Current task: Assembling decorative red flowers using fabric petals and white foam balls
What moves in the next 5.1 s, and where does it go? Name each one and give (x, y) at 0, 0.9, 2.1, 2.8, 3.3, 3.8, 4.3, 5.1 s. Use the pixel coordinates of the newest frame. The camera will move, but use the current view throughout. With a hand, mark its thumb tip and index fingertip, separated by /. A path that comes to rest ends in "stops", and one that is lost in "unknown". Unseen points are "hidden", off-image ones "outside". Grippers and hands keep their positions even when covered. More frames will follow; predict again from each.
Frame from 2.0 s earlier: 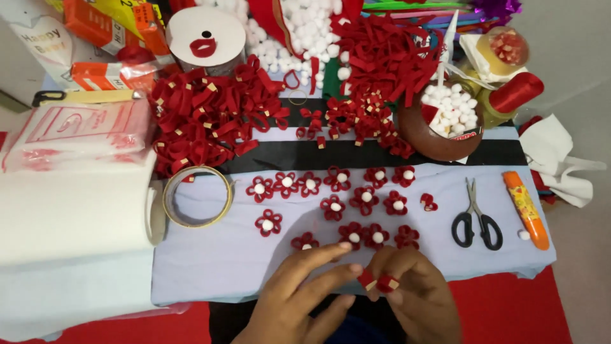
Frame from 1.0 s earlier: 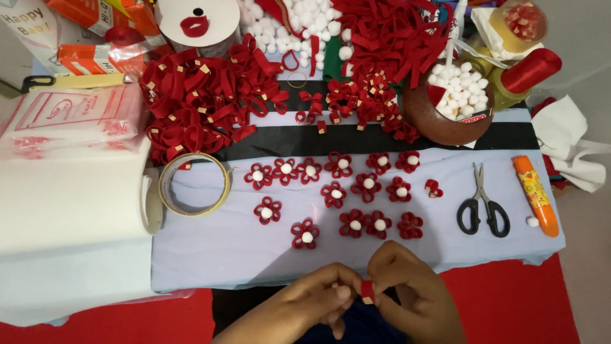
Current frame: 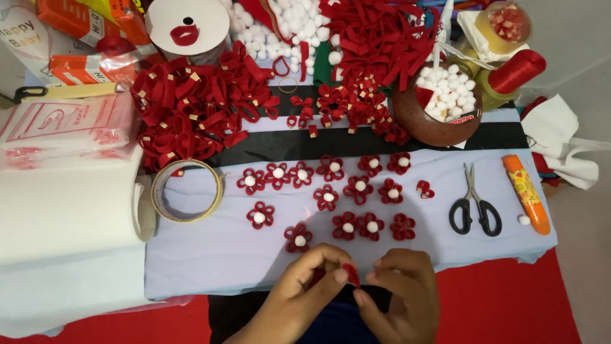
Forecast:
red fabric loop petal: (351, 275) (369, 269) (410, 183) (414, 186) stops
red fabric loop petal: (318, 274) hidden hidden hidden hidden (315, 273) (338, 261) (362, 272)
left hand: (346, 270)/(353, 270) (340, 283)/(357, 260) (300, 266)/(310, 260) (300, 266)/(312, 262) (299, 269)/(313, 263) (301, 244)/(332, 236) (315, 230)/(356, 207) (358, 278)/(355, 268)
right hand: (357, 289)/(370, 276) (376, 271)/(377, 264) (411, 191)/(410, 179) (417, 192)/(417, 183) (415, 198)/(416, 185) (419, 259)/(411, 257) (341, 274)/(347, 259) (368, 277)/(368, 263)

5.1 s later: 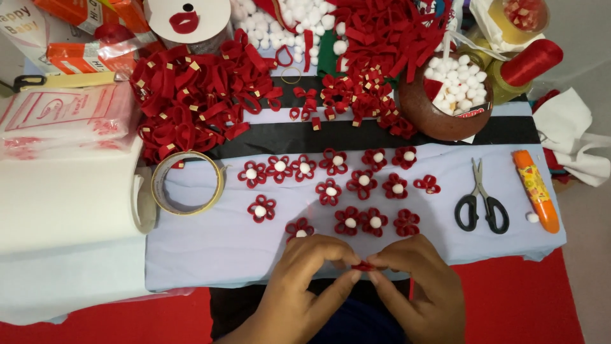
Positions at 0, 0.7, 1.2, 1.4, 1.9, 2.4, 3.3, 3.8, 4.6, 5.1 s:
red fabric loop petal: (363, 267) (374, 271) (377, 269) (379, 267) (450, 215) (429, 191) (423, 190) stops
left hand: (358, 273)/(355, 263) (372, 276)/(371, 265) (374, 275)/(367, 270) (371, 272)/(369, 269) (254, 236)/(255, 229) (200, 214)/(199, 213) (211, 215)/(213, 212) stops
right hand: (369, 272)/(369, 258) (383, 267)/(381, 263) (381, 280)/(375, 271) (377, 275)/(376, 269) (453, 226)/(451, 230) (425, 203)/(425, 196) (421, 201)/(423, 192) (443, 196)/(451, 187) (421, 182)/(418, 178) (429, 175)/(426, 170)

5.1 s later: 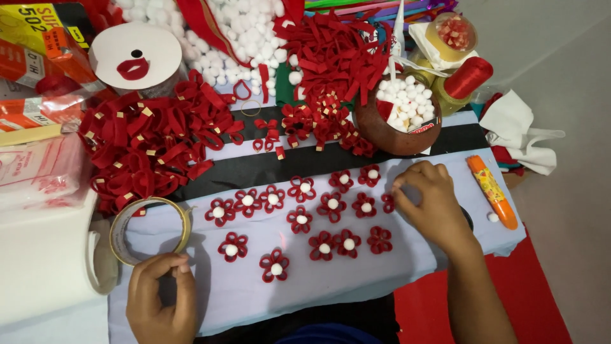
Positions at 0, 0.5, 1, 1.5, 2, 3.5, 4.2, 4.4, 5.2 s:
red fabric loop petal: hidden hidden hidden hidden hidden (334, 275) (327, 294) (324, 298) (410, 228)
left hand: (179, 262)/(181, 258) (180, 263)/(182, 259) (181, 262)/(183, 258) (180, 263)/(182, 259) (179, 268)/(185, 262) (255, 304)/(261, 302) (314, 294)/(310, 295) (317, 298)/(310, 296) (257, 284)/(258, 276)
right hand: (394, 191)/(390, 187) (390, 218)/(397, 206) (387, 211)/(388, 203) (404, 206)/(407, 194) (399, 202)/(395, 194) (343, 277)/(331, 272) (351, 293)/(341, 272) (350, 302)/(349, 281) (411, 235)/(408, 229)

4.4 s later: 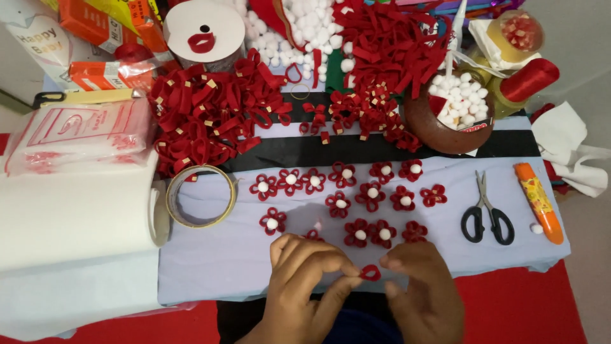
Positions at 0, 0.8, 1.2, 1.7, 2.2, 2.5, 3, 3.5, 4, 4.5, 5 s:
red fabric loop petal: (370, 273) (449, 225) (439, 206) stops
left hand: (361, 274)/(353, 271) (297, 256)/(299, 249) (238, 219)/(239, 214) (240, 219)/(241, 215) (242, 218)/(243, 213) stops
right hand: (388, 285)/(389, 265) (449, 232)/(448, 225) (440, 212)/(441, 210) (442, 214)/(447, 202) (438, 210)/(437, 181) (441, 210)/(441, 178) (449, 196)/(443, 192) (438, 192)/(429, 187) (445, 187)/(436, 184) (460, 191)/(440, 188) (440, 198)/(434, 192)

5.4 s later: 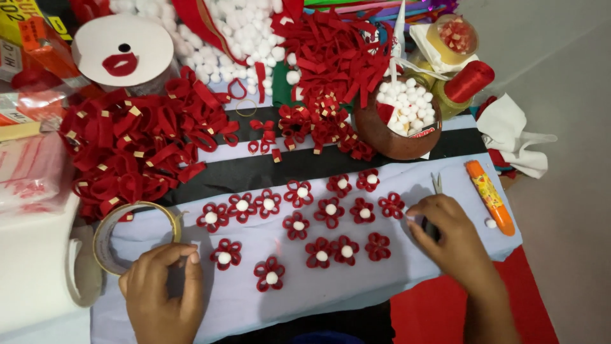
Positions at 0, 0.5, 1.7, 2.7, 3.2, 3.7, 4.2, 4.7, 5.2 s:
right hand: (409, 226)/(407, 217) (395, 223)/(395, 215) (405, 205)/(399, 192) (402, 203)/(398, 198) (417, 203)/(394, 200) (410, 209)/(385, 202) (413, 204)/(392, 196) (405, 208)/(383, 195) (406, 210)/(383, 193)

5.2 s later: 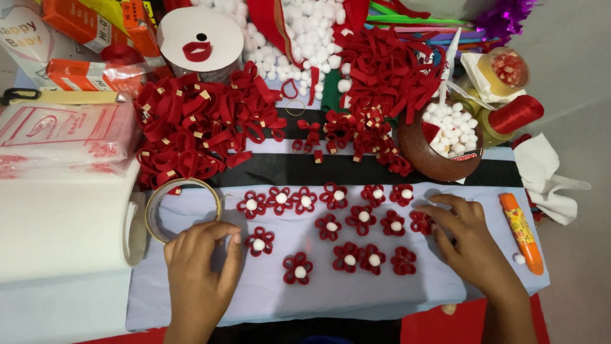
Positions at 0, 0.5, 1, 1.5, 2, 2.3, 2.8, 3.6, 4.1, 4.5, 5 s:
white foam ball: hidden hidden hidden hidden hidden (458, 113) (446, 198) (428, 221) stops
right hand: (437, 229)/(415, 208) (417, 298)/(401, 295) (371, 313)/(359, 314) (488, 196)/(470, 188) (433, 121)/(437, 111) (463, 116)/(445, 108) (448, 203)/(441, 194) (431, 230)/(425, 215) (441, 229)/(438, 218) stops

